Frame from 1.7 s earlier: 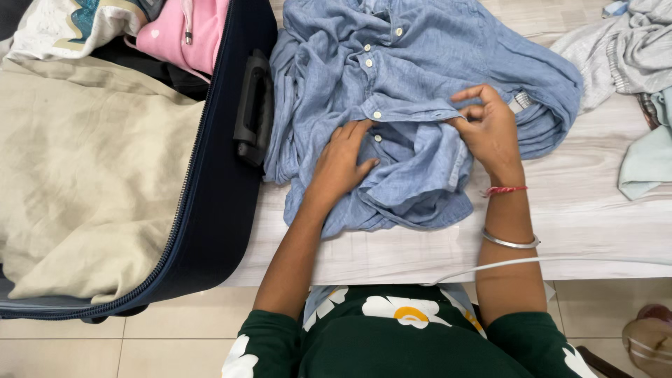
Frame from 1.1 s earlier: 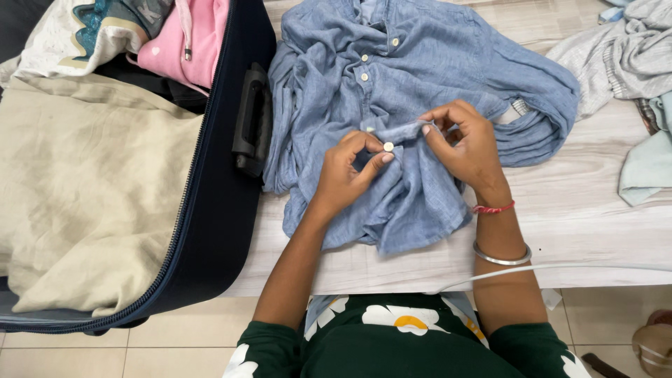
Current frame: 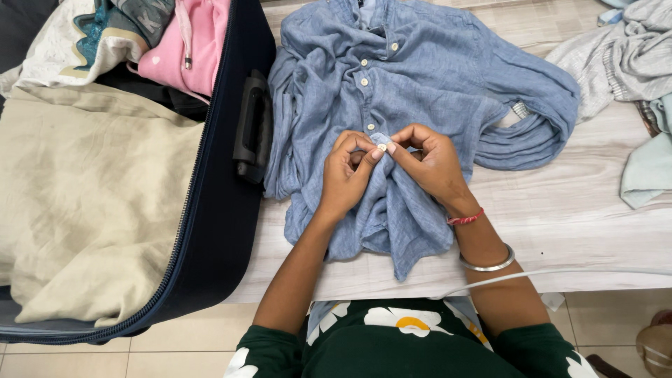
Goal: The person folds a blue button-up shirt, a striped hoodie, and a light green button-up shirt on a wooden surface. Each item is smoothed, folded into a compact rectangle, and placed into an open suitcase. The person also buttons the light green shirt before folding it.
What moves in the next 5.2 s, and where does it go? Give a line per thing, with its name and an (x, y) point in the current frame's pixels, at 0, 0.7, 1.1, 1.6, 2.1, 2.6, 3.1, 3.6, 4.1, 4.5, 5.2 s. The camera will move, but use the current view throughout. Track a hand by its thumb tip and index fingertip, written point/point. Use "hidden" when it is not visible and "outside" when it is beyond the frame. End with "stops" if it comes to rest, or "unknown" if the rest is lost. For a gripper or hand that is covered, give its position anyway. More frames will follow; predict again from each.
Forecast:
blue button-up shirt: (404, 116) (402, 116) (404, 116) (398, 116) (351, 130) (435, 165) (449, 68) (373, 123) (432, 95) (428, 86) (439, 127)
left hand: (381, 149)/(377, 152) (372, 153)/(378, 144) (365, 151)/(374, 134) (307, 147)/(316, 132) (429, 97)/(392, 65) (443, 96)/(520, 71) (281, 5)/outside outside (309, 26)/(298, 36) (343, 145)/(299, 121) (282, 83)/(293, 81)
right hand: (390, 146)/(389, 143) (387, 155)/(388, 152) (386, 155)/(375, 136) (514, 95)/(568, 61) (353, 226)/(334, 209) (465, 109)/(458, 108) outside outside (560, 31)/(568, 30) (477, 163)/(510, 106) outside

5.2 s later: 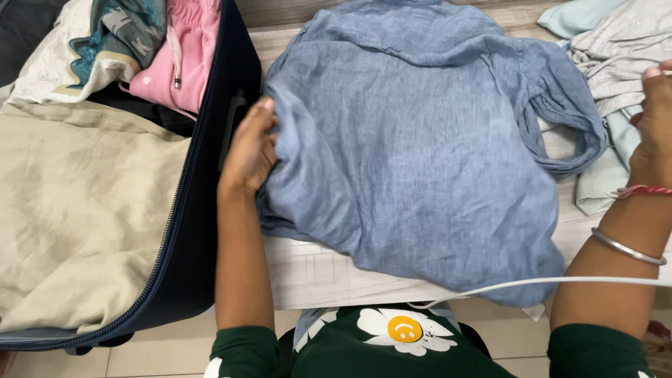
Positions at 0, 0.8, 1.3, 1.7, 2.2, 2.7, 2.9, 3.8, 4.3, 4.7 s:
blue button-up shirt: (420, 147) (415, 144) (422, 139) (432, 140) (443, 144) (439, 154) (439, 156) (419, 156) (430, 148) (433, 158)
left hand: (271, 107)/(281, 105) (280, 171)/(276, 176) (281, 108)/(275, 107) unknown
right hand: (646, 70)/(661, 63) (376, 136)/(383, 110) (342, 169)/(332, 139) (340, 178)/(325, 160) (338, 175)/(339, 139) (346, 145)/(348, 114) (347, 145)/(350, 123) (486, 58)/(484, 53) (392, 185)/(374, 183) (541, 135)/(565, 112)

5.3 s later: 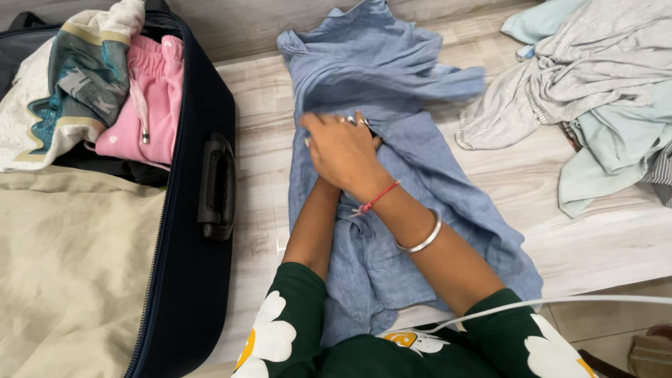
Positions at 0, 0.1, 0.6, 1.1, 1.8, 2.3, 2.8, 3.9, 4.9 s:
blue button-up shirt: (388, 173) (382, 176) (378, 180) (365, 185) (360, 165) (360, 154) (340, 177) (349, 185) (360, 198)
left hand: (371, 134)/(359, 117) (372, 148)/(363, 134) (340, 54)/(329, 63) (349, 79)/(341, 72) (327, 101)/(336, 95) (306, 110)/(319, 100) (336, 256)/(345, 261) (383, 233)/(382, 201) (271, 213)/(321, 192)
right hand: (318, 135)/(314, 113) (347, 152)/(348, 135) (447, 209)/(466, 205) (370, 221)/(365, 213) (376, 65)/(384, 44) (357, 57)/(365, 39) (333, 107)/(338, 82) (360, 137)/(355, 130) (370, 204)/(349, 197)

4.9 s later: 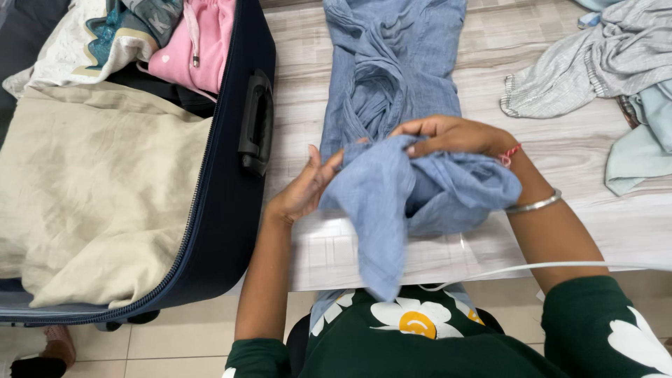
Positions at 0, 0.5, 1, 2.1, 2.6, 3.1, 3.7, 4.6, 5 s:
blue button-up shirt: (399, 147) (391, 119) (385, 103) (378, 131) (374, 121) (387, 112) (342, 109) (70, 207) (74, 213)
left hand: (314, 149)/(358, 142) (418, 240)/(436, 177) (406, 229)/(403, 187) (374, 55)/(349, 36) (427, 100)/(390, 84) (314, 97)/(343, 75) (255, 129)/(292, 92) outside (247, 229)/(201, 194)
right hand: (408, 153)/(386, 148) (408, 114)/(396, 109) (410, 158)/(393, 151) (466, 86)/(455, 95) (414, 110)/(420, 106) (393, 118)/(384, 85) (463, 124)/(413, 95) (100, 159)/(69, 115) (185, 161)/(167, 149)

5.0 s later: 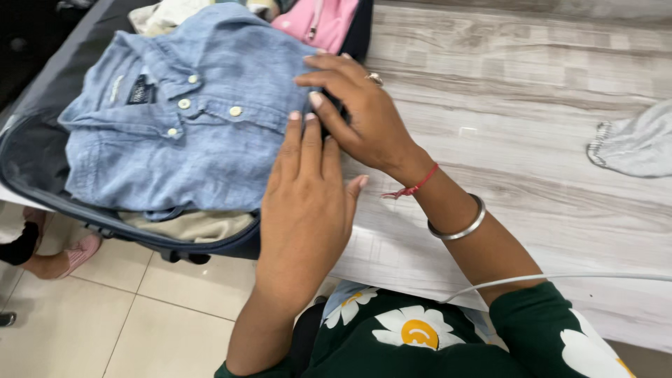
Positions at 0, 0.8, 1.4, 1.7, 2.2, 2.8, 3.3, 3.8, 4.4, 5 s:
blue button-up shirt: (194, 121) (211, 114) stops
gray striped drawstring pants: (635, 142) outside (611, 114) (529, 103) (487, 107) (477, 120) (507, 157) (540, 167) (553, 162) (542, 133)
left hand: (361, 178)/(330, 132) (499, 177)/(491, 143) (387, 122)/(398, 105) (435, 157)/(427, 124) (476, 62)/(450, 55) (517, 78)/(515, 66) (554, 122)/(512, 127) (565, 98)/(524, 116) (569, 115)/(530, 135) (504, 193)/(544, 164)
right hand: (319, 98)/(307, 81) (537, 144)/(549, 135) (483, 177)/(479, 163) (560, 149)/(592, 134) (433, 183)/(444, 163) (520, 121)/(508, 126) (489, 73)/(479, 80) (497, 51)/(487, 51) (507, 45)/(499, 36) (492, 31)/(486, 15)

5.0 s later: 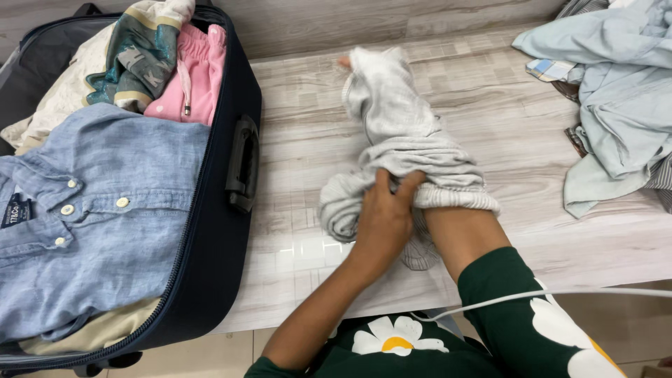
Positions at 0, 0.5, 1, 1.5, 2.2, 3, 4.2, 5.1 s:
gray striped drawstring pants: (399, 152) (365, 131) (390, 136) (417, 168) (427, 167) (427, 156) (416, 153) (352, 94)
left hand: (403, 203)/(422, 170) (278, 114)/(279, 103) (310, 107)/(310, 105) (492, 218)/(491, 194) (389, 151)/(370, 162) (439, 281)/(410, 280) (242, 101)/(235, 104) (316, 80)/(295, 82)
right hand: (349, 69)/(341, 57) (492, 96)/(475, 87) (646, 4)/outside (353, 136)/(347, 131) (384, 115)/(377, 107) (388, 65)/(380, 55) (553, 90)/(549, 80) (446, 86)/(445, 88)

